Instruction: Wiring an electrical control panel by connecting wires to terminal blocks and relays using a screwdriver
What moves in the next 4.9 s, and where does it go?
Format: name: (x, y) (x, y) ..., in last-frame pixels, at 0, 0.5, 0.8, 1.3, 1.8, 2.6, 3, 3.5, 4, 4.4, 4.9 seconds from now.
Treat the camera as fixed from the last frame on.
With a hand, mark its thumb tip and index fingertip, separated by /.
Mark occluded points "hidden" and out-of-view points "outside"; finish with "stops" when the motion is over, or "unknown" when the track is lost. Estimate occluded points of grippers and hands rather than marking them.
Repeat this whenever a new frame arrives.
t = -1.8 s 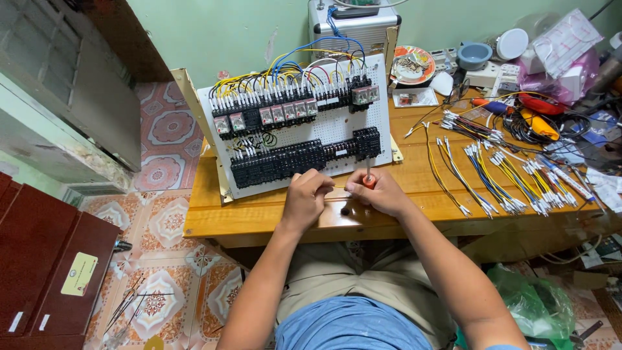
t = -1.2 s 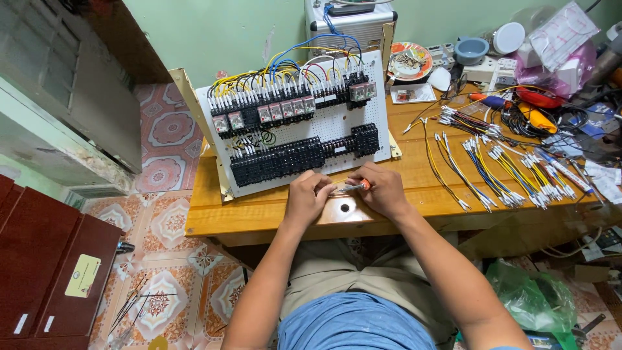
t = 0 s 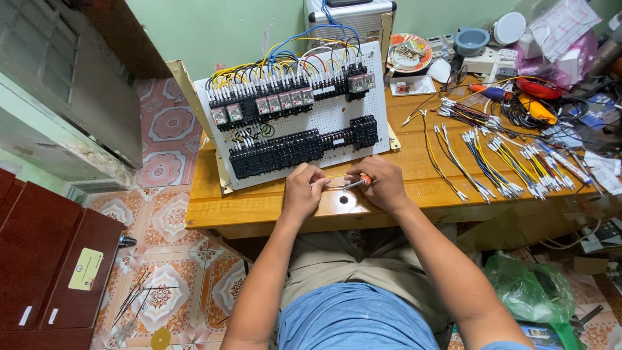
right hand: (348, 175)/(350, 175) (351, 171)/(353, 171) (354, 167)/(354, 167) (353, 166)/(354, 167) (356, 165)/(356, 165) (347, 177)/(349, 177) (349, 175)/(351, 175) stops

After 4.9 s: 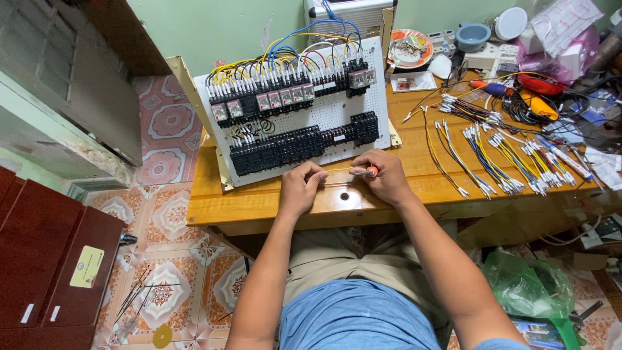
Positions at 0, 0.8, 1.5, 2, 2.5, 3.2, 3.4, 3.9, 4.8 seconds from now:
orange and blue screwdriver: (372, 170) (375, 170) (369, 174) (371, 172) (369, 174) (368, 174) (364, 178) (359, 186) (540, 94)
short yellow wire with white ends: (337, 170) (339, 170) (336, 171) (337, 171) (335, 174) (335, 175) (334, 177) (337, 182) (502, 98)
right hand: (352, 168)/(353, 166) (356, 162)/(358, 168) (349, 169)/(350, 169) (350, 168)/(351, 168) (349, 170)/(349, 171) (350, 170)/(348, 170) (346, 175)/(347, 171) (348, 182)/(350, 179) (516, 107)/(515, 104)

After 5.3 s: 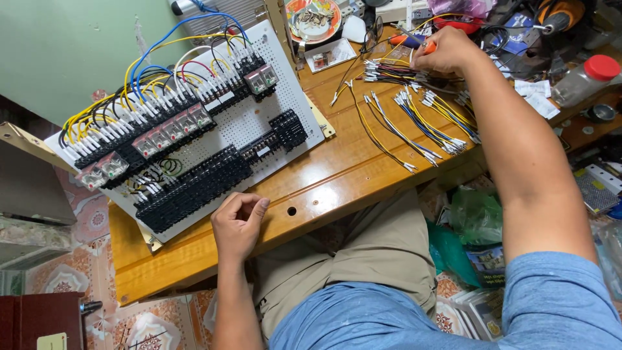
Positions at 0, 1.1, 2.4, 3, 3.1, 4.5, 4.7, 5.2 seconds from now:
orange and blue screwdriver: (428, 47) (371, 93) hidden hidden hidden hidden hidden hidden
left hand: (266, 200)/(263, 203) (201, 198)/(203, 197) (168, 175)/(165, 178) (164, 183)/(156, 169) (164, 183)/(157, 171) (165, 184)/(162, 184) (164, 184)/(159, 185) (156, 189)/(161, 192)
right hand: (422, 65)/(421, 67) (382, 101)/(378, 82) (123, 203)/(125, 200) (104, 210)/(86, 214) (103, 207)/(82, 215) (112, 207)/(90, 217) (119, 212)/(96, 220) (125, 198)/(83, 199)

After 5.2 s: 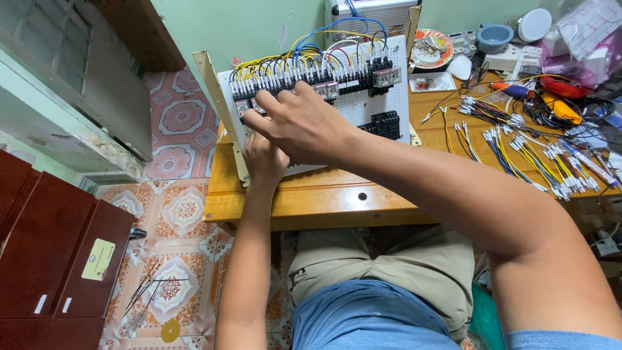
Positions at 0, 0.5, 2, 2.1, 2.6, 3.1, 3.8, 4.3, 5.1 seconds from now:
left hand: (275, 139)/(279, 142) (273, 134)/(280, 137) (268, 132)/(278, 132) (272, 129)/(276, 134) (270, 128)/(274, 142) (270, 126)/(274, 132) (276, 121)/(279, 122) (283, 125)/(284, 121) (281, 124)/(282, 120)
right hand: (280, 128)/(258, 117) (268, 124)/(265, 108) (275, 125)/(260, 106) (280, 126)/(257, 107) (279, 126)/(263, 115) (278, 128)/(275, 123) (294, 139)/(301, 127) (291, 166)/(281, 155) (289, 166)/(275, 162)

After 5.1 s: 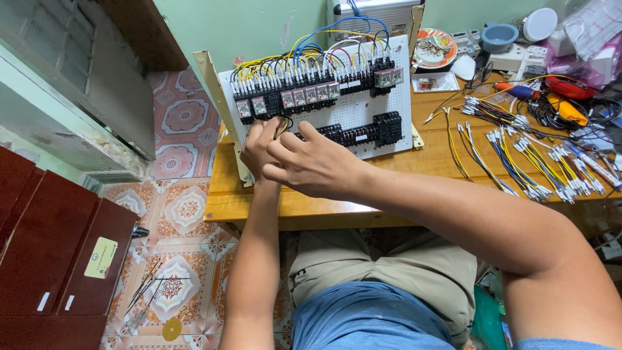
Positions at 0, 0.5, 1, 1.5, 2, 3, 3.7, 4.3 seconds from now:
short yellow wire with white ends: (284, 124) (283, 126) (278, 125) (274, 126) (274, 126) (275, 125) (274, 126) (269, 129)
left hand: (282, 124)/(283, 120) (286, 125)/(285, 120) (279, 121)/(278, 115) (276, 120)/(273, 119) stops
right hand: (289, 166)/(275, 162) (282, 171)/(274, 167) (285, 170)/(278, 165) (294, 162)/(288, 154) (293, 161)/(294, 155) (282, 163)/(287, 151) (289, 158)/(277, 147) (301, 152)/(306, 140)

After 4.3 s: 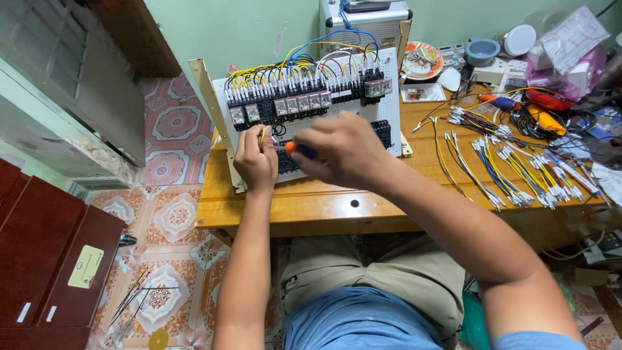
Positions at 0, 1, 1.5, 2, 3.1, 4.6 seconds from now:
orange and blue screwdriver: (293, 148) (383, 204) (401, 190) (407, 174) (419, 178) (436, 174)
short yellow wire with white ends: (262, 135) (360, 193) (357, 190) (375, 180) (387, 189) (391, 187)
left hand: (266, 125)/(264, 128) (369, 192)/(371, 187) (361, 191)/(364, 191) (361, 186)/(374, 187) (371, 203)/(381, 202) (370, 204)/(375, 195)
right hand: (294, 157)/(300, 145) (363, 204)/(363, 200) (376, 195)/(377, 192) (387, 180)/(386, 177) (404, 178)/(402, 181) (412, 176)/(414, 179)

